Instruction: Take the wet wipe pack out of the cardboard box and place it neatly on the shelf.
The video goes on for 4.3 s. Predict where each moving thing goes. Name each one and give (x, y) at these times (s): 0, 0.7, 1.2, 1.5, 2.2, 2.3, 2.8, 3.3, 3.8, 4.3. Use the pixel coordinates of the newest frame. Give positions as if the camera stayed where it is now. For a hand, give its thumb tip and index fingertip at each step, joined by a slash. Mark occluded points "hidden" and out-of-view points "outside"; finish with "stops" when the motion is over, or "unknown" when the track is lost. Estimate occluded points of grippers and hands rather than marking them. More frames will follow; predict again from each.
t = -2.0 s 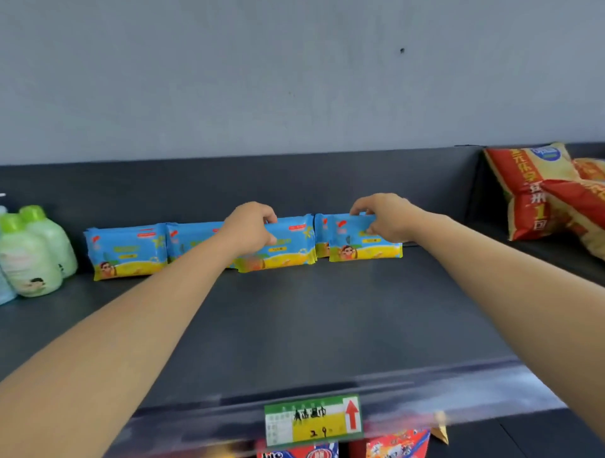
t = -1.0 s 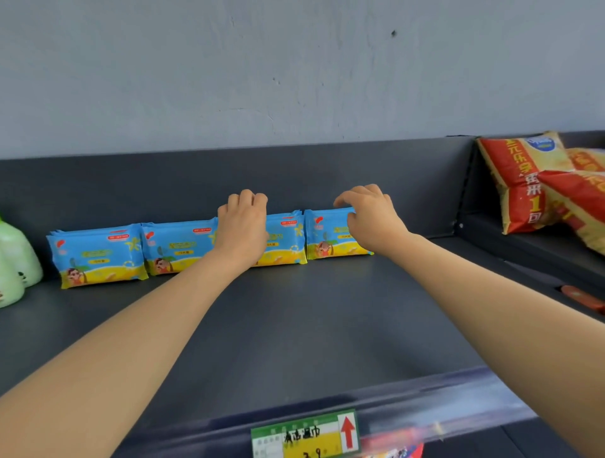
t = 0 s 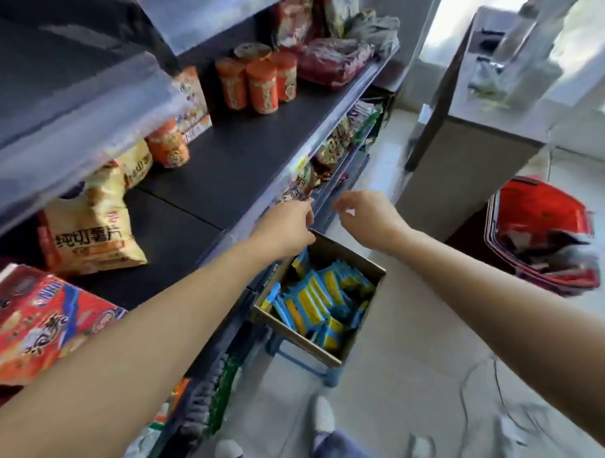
blue and yellow wet wipe pack: hidden (307, 308) (308, 313) (307, 308) (297, 233) (296, 213) (86, 42) hidden hidden hidden
blue and yellow wet wipe pack: hidden (330, 282) (330, 284) (329, 283) (336, 217) (334, 198) (208, 31) hidden hidden hidden
left hand: (311, 237)/(309, 228) (304, 295)/(304, 293) (311, 288)/(299, 287) (310, 281)/(301, 292) (286, 235)/(281, 226) (283, 214)/(281, 205) outside/(24, 6) unknown
right hand: (348, 211)/(335, 210) (343, 293)/(343, 289) (334, 293)/(336, 291) (337, 289)/(337, 287) (354, 209)/(346, 197) (355, 186)/(347, 174) (207, 23)/(209, 16) unknown

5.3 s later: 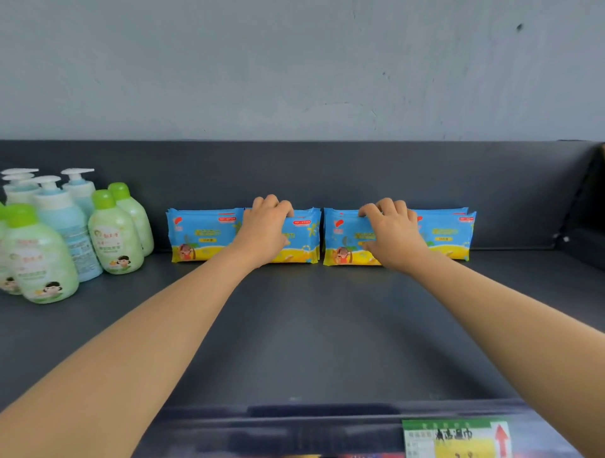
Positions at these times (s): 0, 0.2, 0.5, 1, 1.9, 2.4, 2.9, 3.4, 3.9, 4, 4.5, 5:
blue and yellow wet wipe pack: (363, 237) (364, 239) (378, 246) stops
left hand: (288, 236)/(290, 213) (288, 237)/(285, 198) (305, 229)/(300, 194) (297, 228)/(301, 209) (312, 224)/(299, 194) (461, 253)/(458, 233) outside outside outside outside outside outside
right hand: (363, 239)/(361, 208) (367, 238)/(362, 205) (416, 226)/(400, 205) (453, 246)/(436, 234) (398, 255)/(384, 245) (492, 277)/(468, 263) outside outside outside outside outside outside

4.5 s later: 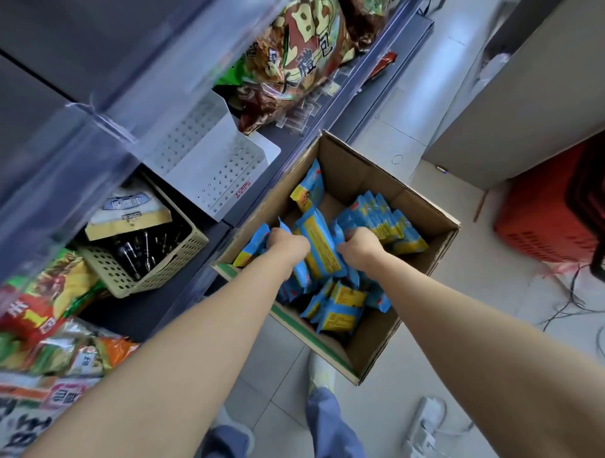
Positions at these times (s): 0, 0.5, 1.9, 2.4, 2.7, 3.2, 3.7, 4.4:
blue and yellow wet wipe pack: (294, 260) (289, 203) hidden hidden hidden hidden hidden hidden
blue and yellow wet wipe pack: (346, 255) (355, 187) hidden hidden hidden hidden hidden hidden
left hand: (298, 249)/(276, 235) (295, 198)/(292, 191) unknown
right hand: (340, 247)/(345, 250) (367, 168)/(368, 183) unknown

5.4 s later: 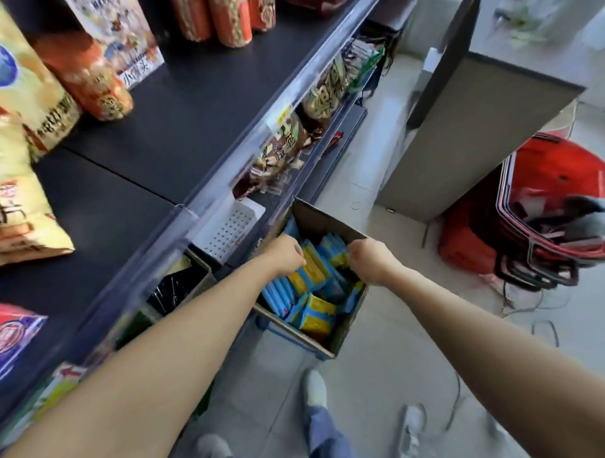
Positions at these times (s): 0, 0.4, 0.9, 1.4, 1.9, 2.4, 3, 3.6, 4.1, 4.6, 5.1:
blue and yellow wet wipe pack: (307, 267) (307, 267) (305, 268) (295, 259) (236, 190) hidden hidden hidden hidden hidden hidden
blue and yellow wet wipe pack: hidden (331, 249) (331, 252) (338, 259) (325, 166) hidden hidden hidden hidden hidden hidden
left hand: (306, 261)/(304, 265) (305, 257)/(297, 247) (308, 239)/(294, 245) (291, 261)/(286, 233) (235, 190)/(239, 173) unknown
right hand: (355, 254)/(352, 255) (340, 260)/(340, 244) (333, 251)/(322, 231) (340, 253)/(336, 250) (333, 129)/(335, 141) unknown

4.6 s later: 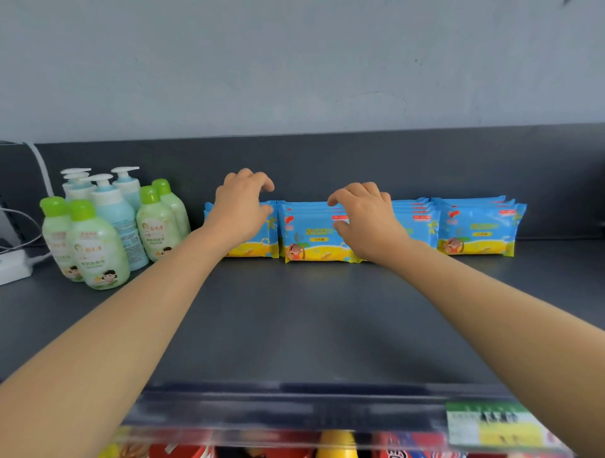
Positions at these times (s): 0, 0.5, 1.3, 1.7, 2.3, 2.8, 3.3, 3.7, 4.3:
left hand: (271, 201)/(272, 183) outside outside outside outside outside outside outside outside
right hand: (337, 214)/(327, 193) outside outside outside outside outside outside outside outside

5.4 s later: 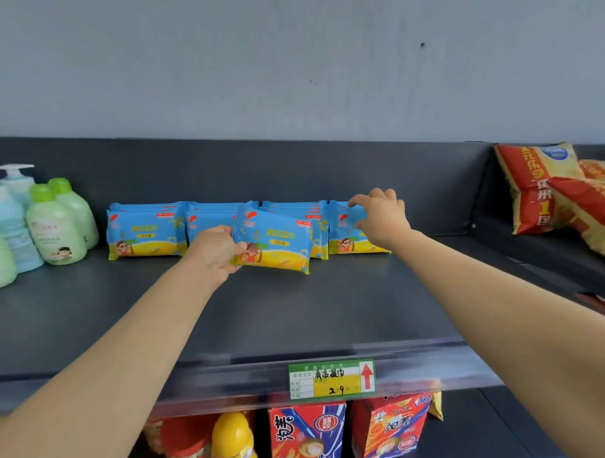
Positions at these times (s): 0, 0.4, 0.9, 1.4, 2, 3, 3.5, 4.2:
blue and yellow wet wipe pack: (272, 241) (264, 238) (291, 237) (364, 240) (375, 237) (417, 253) hidden hidden
blue and yellow wet wipe pack: (360, 229) (360, 228) (362, 229) (367, 210) (367, 210) hidden hidden hidden
left hand: (245, 248)/(246, 234) (235, 245)/(237, 233) (261, 246)/(263, 232) (332, 246)/(339, 239) (347, 239)/(332, 244) outside outside outside
right hand: (361, 219)/(351, 201) (357, 212)/(351, 194) (363, 211)/(355, 205) (402, 201)/(388, 196) (414, 209)/(397, 202) outside outside outside

